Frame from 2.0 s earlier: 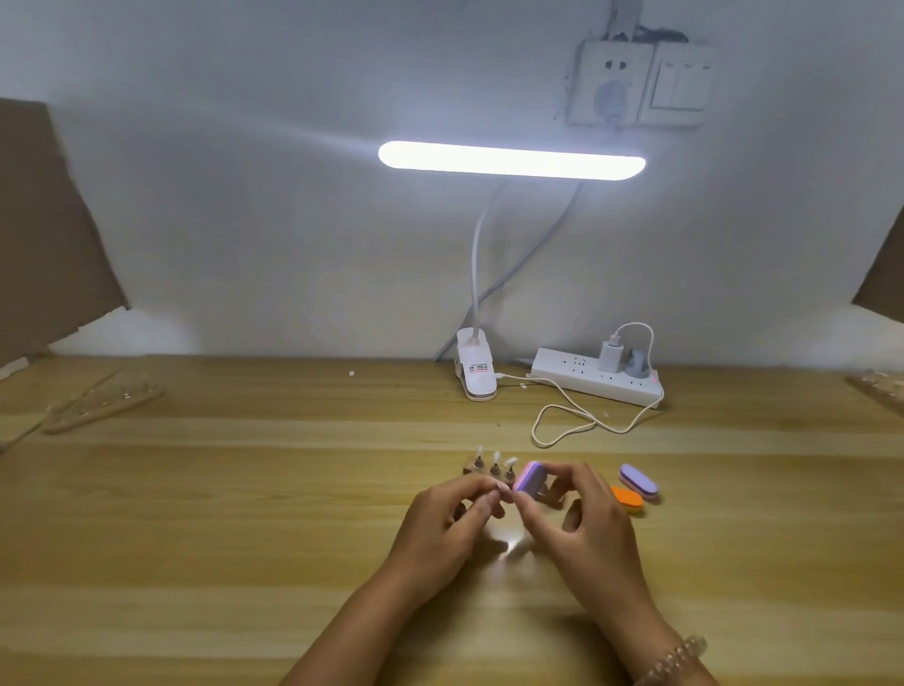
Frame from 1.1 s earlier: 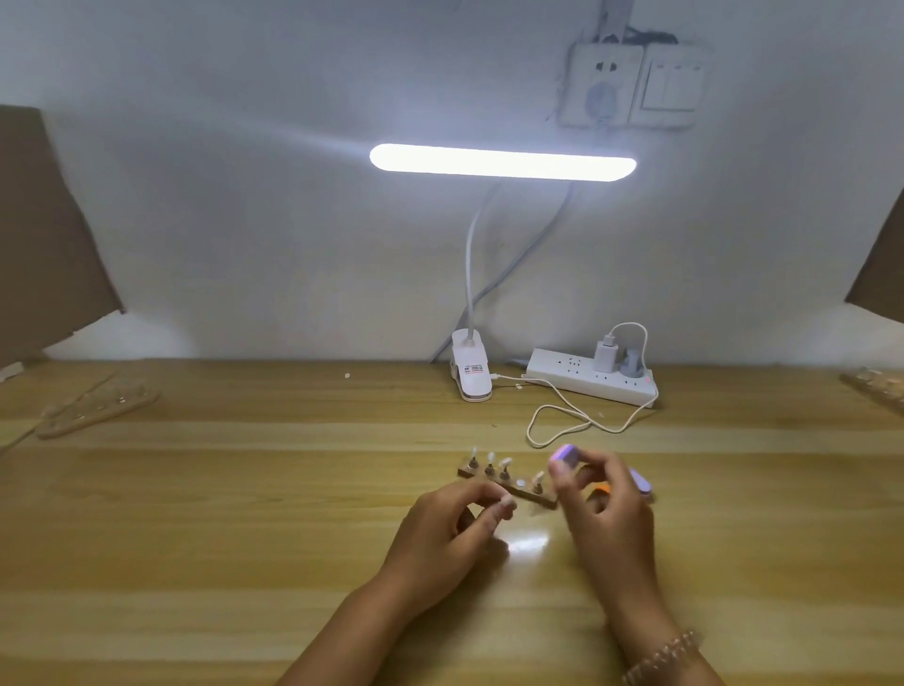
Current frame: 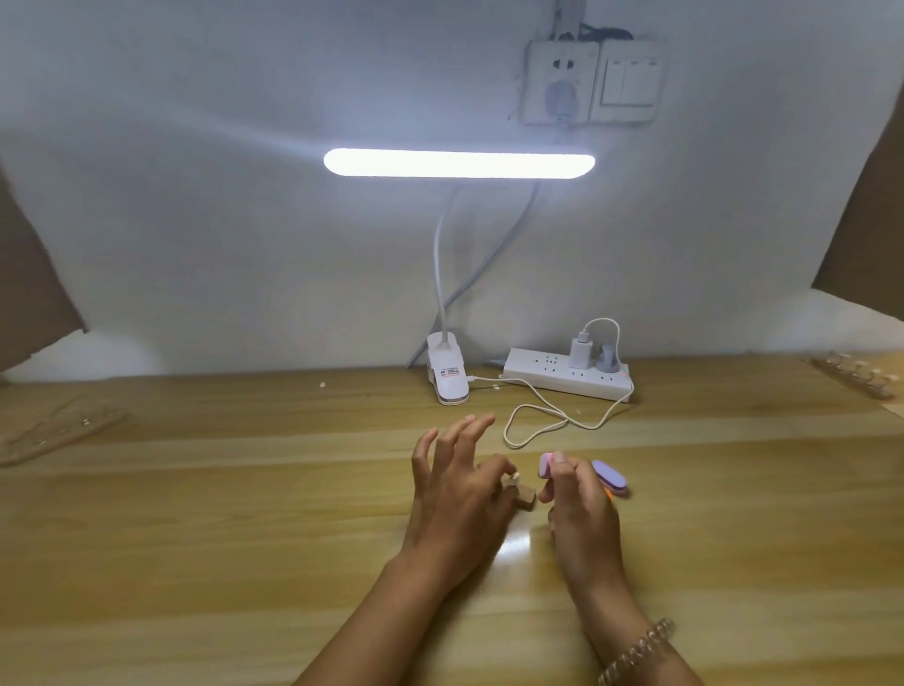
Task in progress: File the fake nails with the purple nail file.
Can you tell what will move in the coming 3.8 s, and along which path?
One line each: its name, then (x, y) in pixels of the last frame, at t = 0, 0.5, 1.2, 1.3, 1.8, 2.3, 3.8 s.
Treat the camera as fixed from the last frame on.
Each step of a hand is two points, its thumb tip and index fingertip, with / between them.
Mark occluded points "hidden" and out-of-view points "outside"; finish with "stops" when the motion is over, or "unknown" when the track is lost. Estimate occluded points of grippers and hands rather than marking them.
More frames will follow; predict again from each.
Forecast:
purple nail file block: (547, 465) (549, 472) (482, 507) (476, 515) (484, 507) (479, 515) (485, 537)
fake nail on small metal stand: (514, 482) hidden hidden hidden hidden hidden (475, 513)
left hand: (516, 498)/(510, 486) (529, 492)/(517, 499) (466, 515)/(485, 506) (463, 511)/(481, 510) (472, 518)/(486, 515) stops
right hand: (564, 461)/(536, 478) (551, 465)/(547, 482) (469, 532)/(485, 513) (463, 539)/(483, 524) (473, 528)/(483, 513) (469, 541)/(474, 507) (477, 519)/(489, 526)

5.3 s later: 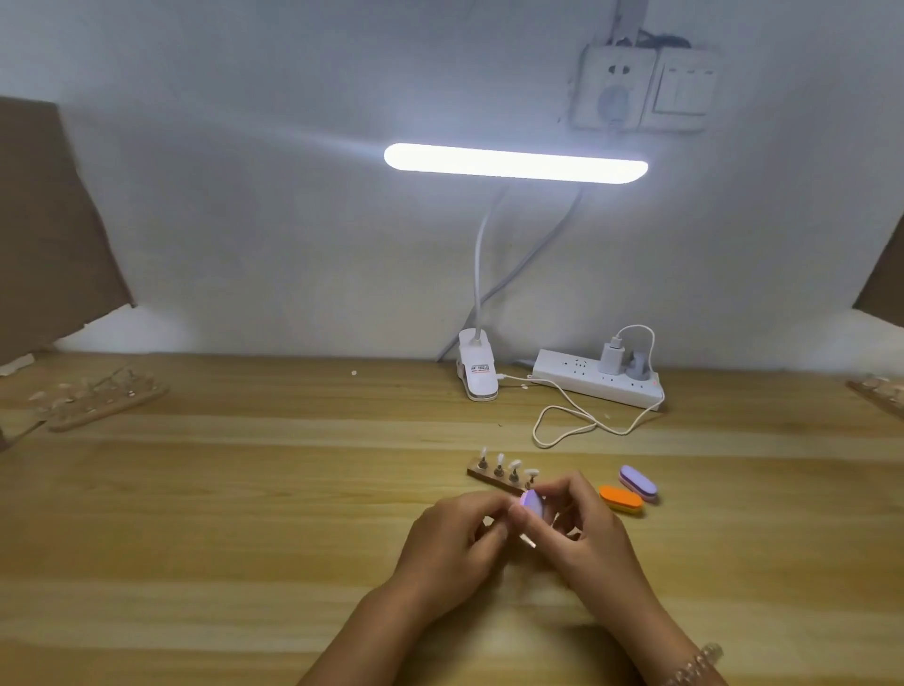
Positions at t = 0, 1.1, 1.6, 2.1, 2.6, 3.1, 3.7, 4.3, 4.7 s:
left hand: (514, 523)/(529, 512) (508, 507)/(518, 508) (510, 506)/(517, 504) (513, 512)/(521, 507) (510, 505)/(514, 502) (513, 516)/(513, 518) (517, 513)/(515, 514) (503, 498)/(509, 502) (510, 507)/(510, 498)
right hand: (510, 513)/(531, 506) (506, 514)/(528, 508) (509, 517)/(523, 510) (504, 520)/(524, 511) (523, 500)/(528, 491) (510, 509)/(531, 508) (516, 506)/(537, 501) (510, 508)/(533, 495) (507, 512)/(522, 499)

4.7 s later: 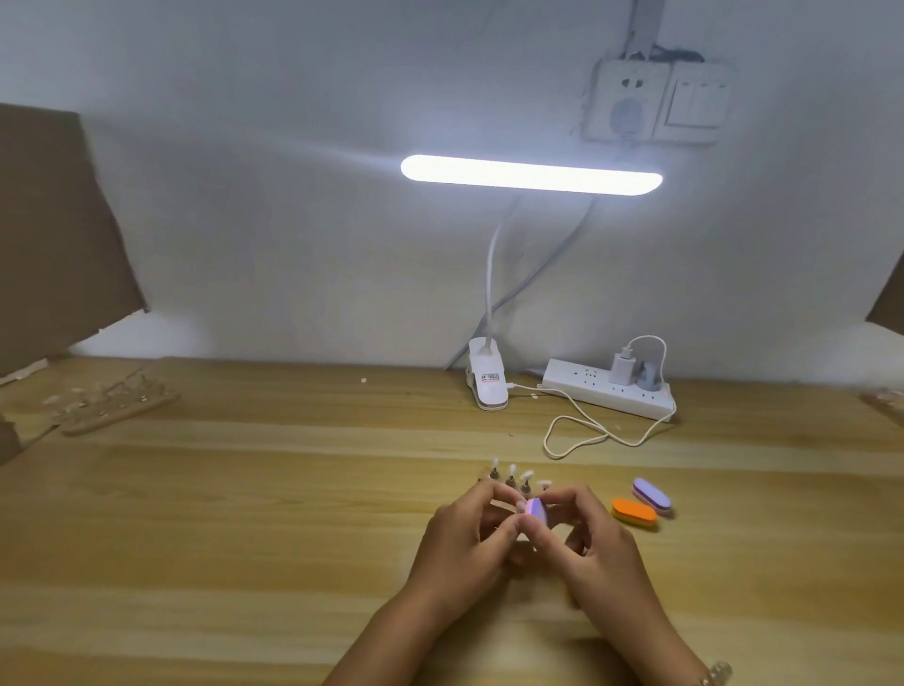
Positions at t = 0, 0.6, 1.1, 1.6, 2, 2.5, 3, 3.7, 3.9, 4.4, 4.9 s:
purple nail file block: (534, 513) (539, 512) (537, 512) (535, 512) (538, 513) (533, 510) (529, 508) (530, 509) (530, 506) (534, 512) (580, 550)
left hand: (524, 518)/(524, 510) (530, 522)/(519, 523) (534, 520)/(533, 528) (521, 517)/(531, 521) (517, 509)/(523, 516) (515, 507)/(526, 509) (517, 513)/(528, 518) (509, 503)/(523, 507) (515, 513)/(534, 515) (526, 529)/(548, 530) (536, 509)/(537, 518)

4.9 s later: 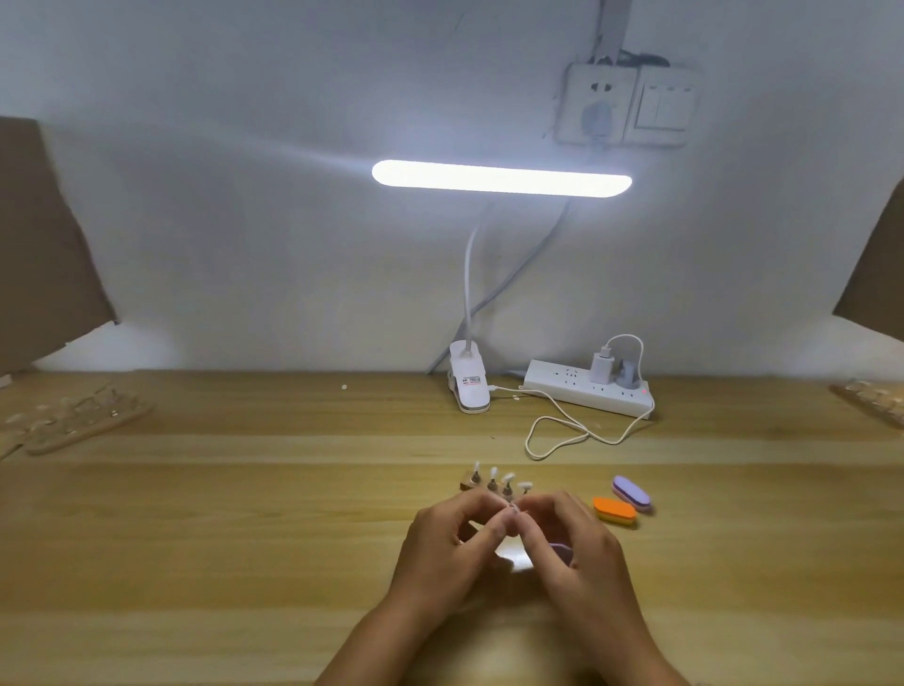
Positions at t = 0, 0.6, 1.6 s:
left hand: (515, 512)/(517, 521) (515, 525)/(527, 527) (512, 533)/(523, 539)

